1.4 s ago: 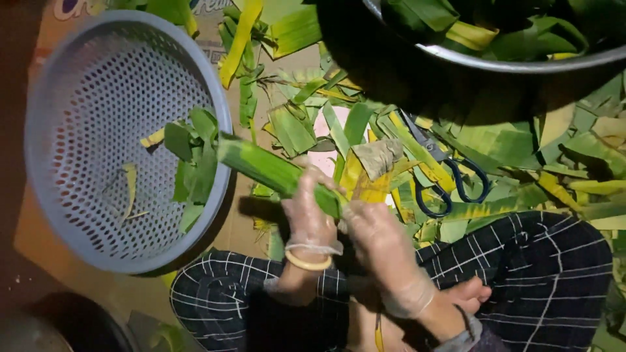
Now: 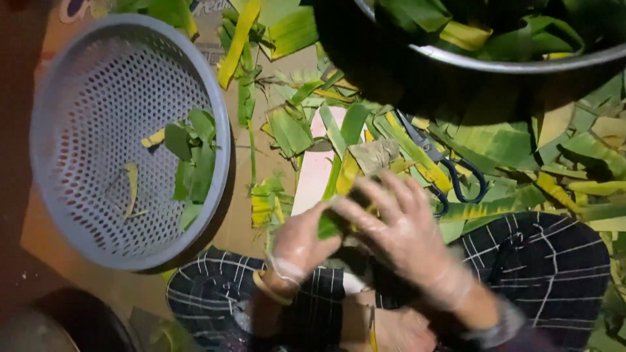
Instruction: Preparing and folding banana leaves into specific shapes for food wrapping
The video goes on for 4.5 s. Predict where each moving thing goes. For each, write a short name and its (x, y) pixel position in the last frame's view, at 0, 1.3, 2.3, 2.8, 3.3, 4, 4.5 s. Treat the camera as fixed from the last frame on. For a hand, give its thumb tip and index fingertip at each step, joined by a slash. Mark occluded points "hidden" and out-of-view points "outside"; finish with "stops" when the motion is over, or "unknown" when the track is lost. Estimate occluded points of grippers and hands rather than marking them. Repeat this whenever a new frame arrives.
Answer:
folded banana leaf parcel: (337, 215) (365, 168) (334, 181) (322, 194) (325, 208) (342, 203) (346, 223)
left hand: (338, 240)/(331, 210) (343, 188)/(331, 171) (255, 133)/(252, 131) (314, 219)/(315, 219) (323, 198)/(326, 203) (327, 236)/(317, 184) (338, 187)/(356, 184)
right hand: (357, 226)/(343, 196) (360, 172)/(377, 153) (342, 189)/(349, 168) (337, 192)/(336, 182) (322, 207)/(328, 206) (357, 215)/(353, 208) (355, 222)/(363, 221)

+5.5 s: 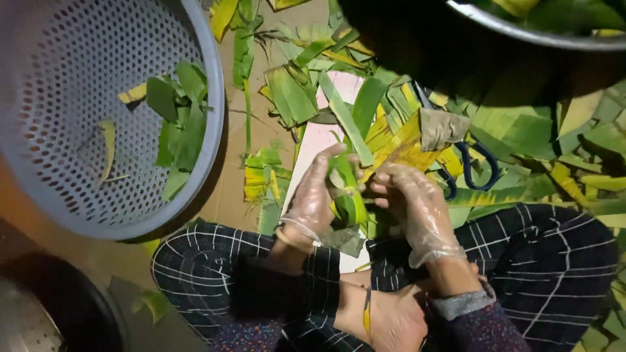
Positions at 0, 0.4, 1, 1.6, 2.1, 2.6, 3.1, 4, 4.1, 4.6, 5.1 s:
folded banana leaf parcel: (346, 191) (397, 160) outside outside stops
dark-handled scissors: (452, 149) (452, 149) (452, 149) (452, 149) (452, 149) (443, 93) outside outside stops
yellow leaf with dried brown end: (423, 142) (423, 142) (423, 142) (399, 157) hidden hidden hidden hidden hidden hidden hidden
pale tan leaf piece: hidden hidden hidden hidden (440, 22) (440, 22) (440, 22) (440, 22) (451, 1) (505, 200) (489, 195)
bunch of leaf scraps: hidden hidden hidden hidden hidden hidden hidden (599, 130) (605, 124) outside outside
left hand: (320, 154)/(341, 147) (333, 157)/(336, 144) (380, 208)/(399, 188) (357, 176)/(361, 162) (393, 222)/(388, 173) (386, 191)/(371, 133) (352, 118)/(357, 108) (389, 52)/(344, 18) (378, 56)/(360, 8) (452, 239)/(457, 208) (351, 47)/(344, 45)
right hand: (384, 169)/(378, 168) (399, 194)/(412, 159) outside (617, 165)/outside outside (469, 144)/(471, 91) outside outside outside (448, 104)/(470, 33) (454, 218)/(433, 169)

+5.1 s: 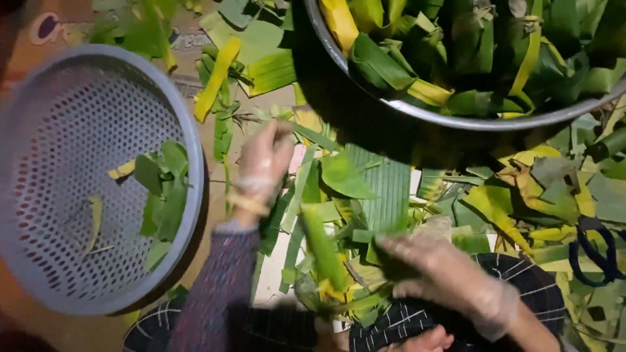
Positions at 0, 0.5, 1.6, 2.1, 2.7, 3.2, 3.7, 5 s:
ribbed gray-green leaf sheet: (379, 191) (379, 191) (462, 275) (450, 283) (287, 235) stops
large yellow-green wrapping leaf: hidden hidden hidden (348, 161) (267, 204) (271, 223) (285, 214) (276, 215)
pale tan leaf piece: (398, 274) (376, 273) stops
left hand: (299, 137)/(296, 133) (338, 133)/(335, 111) (346, 155)/(329, 138) (316, 170)/(314, 162) (249, 195)/(248, 182) (267, 205)/(232, 172) (288, 231)/(271, 200) (246, 242)/(229, 219)
right hand: (401, 281)/(380, 234) (385, 179)/(405, 159) (476, 299)/(480, 276) (474, 291)/(483, 274) (408, 261)/(400, 233) (320, 221)/(327, 201) (341, 231)/(357, 188) (276, 246)/(295, 220)

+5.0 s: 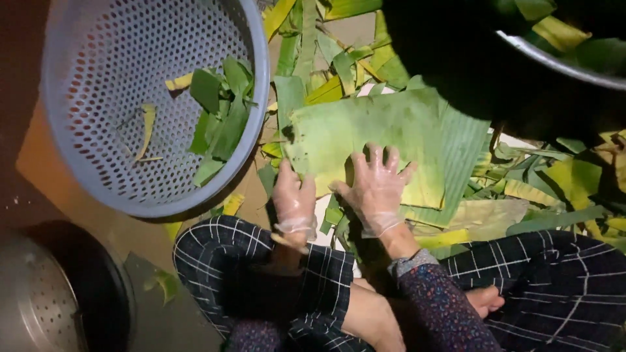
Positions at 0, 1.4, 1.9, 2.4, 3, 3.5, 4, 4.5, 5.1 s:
large yellow-green wrapping leaf: (364, 145) (391, 117) (445, 132) stops
curled glossy green leaf: (335, 217) (335, 217) (312, 219) (369, 161) (373, 63) (389, 72) (385, 78) (375, 70) (370, 75)
small green leaf packet: (205, 90) (205, 90) (205, 90) (205, 90) (205, 90) (205, 90) (205, 90) (205, 90) (214, 70)
left hand: (308, 176)/(291, 150) (362, 213)/(358, 188) (289, 228)/(291, 194) (315, 157)/(316, 145) (327, 84)/(329, 64) (333, 84)/(356, 72) (319, 112)/(333, 110) (346, 117)/(344, 120) (323, 121)/(329, 109)
right hand: (334, 186)/(357, 163) (415, 208)/(418, 150) (334, 252)/(331, 205) (398, 156)/(423, 145) (406, 60)/(424, 37) (361, 108)/(362, 92) (378, 113)/(375, 95) (375, 123)/(369, 94) (228, 71)/(238, 64)

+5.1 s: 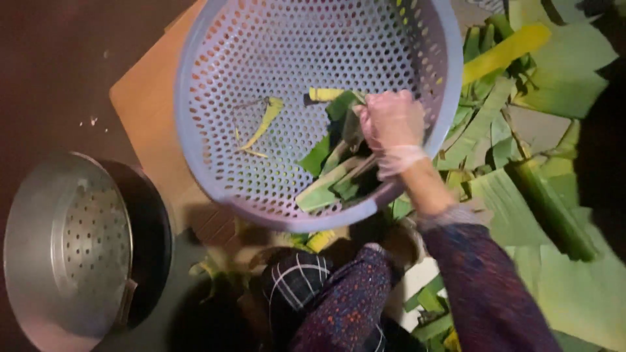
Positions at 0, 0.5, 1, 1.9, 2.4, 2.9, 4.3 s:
large yellow-green wrapping leaf: (548, 288) (548, 288) (548, 288) (548, 288) (549, 262) (553, 261) (471, 234)
curled glossy green leaf: (533, 207) (533, 207) (499, 201) (620, 303) stops
small green leaf packet: (347, 112) (427, 109) (608, 260) (495, 248) (472, 266) hidden hidden
left hand: (434, 211)/(445, 201) (415, 179)/(438, 181) (447, 231)/(461, 226) (476, 246)/(477, 239) (476, 274)/(465, 269) (489, 271)/(481, 256) (511, 258)/(466, 225)
right hand: (359, 118)/(370, 114) (431, 123)/(402, 103) (570, 267)/(594, 237) (470, 270)/(512, 250) (457, 279)/(473, 255) (489, 279)/(499, 260) (504, 286)/(502, 263)

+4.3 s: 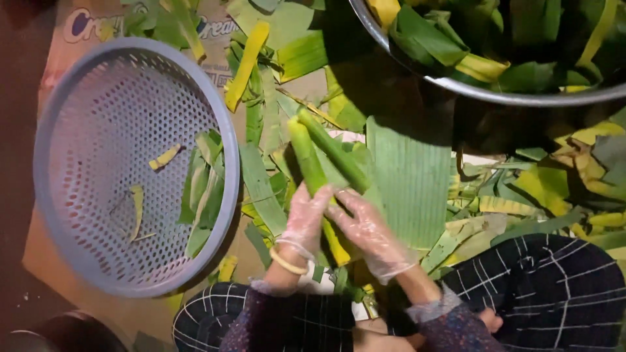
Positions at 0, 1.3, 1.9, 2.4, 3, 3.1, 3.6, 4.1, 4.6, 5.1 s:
large yellow-green wrapping leaf: (318, 186) (286, 195) (278, 200) (274, 212) (299, 219) (303, 227) (345, 223) (389, 334) (459, 229) hidden
left hand: (332, 186)/(312, 182) (303, 193)/(301, 183) (286, 193)/(287, 181) (287, 193)/(293, 190) (321, 222)/(323, 218) (324, 229)/(333, 224) (372, 259)/(357, 231) (412, 335)/(422, 294) (507, 262)/(489, 268) (271, 258)/(284, 228)
right hand: (325, 208)/(327, 194) (330, 234)/(323, 212) (332, 238)/(322, 212) (347, 235)/(348, 230) (371, 267)/(363, 258) (376, 267)/(363, 242) (390, 287)/(382, 262) (461, 319)/(416, 291) (479, 296)/(478, 199) outside

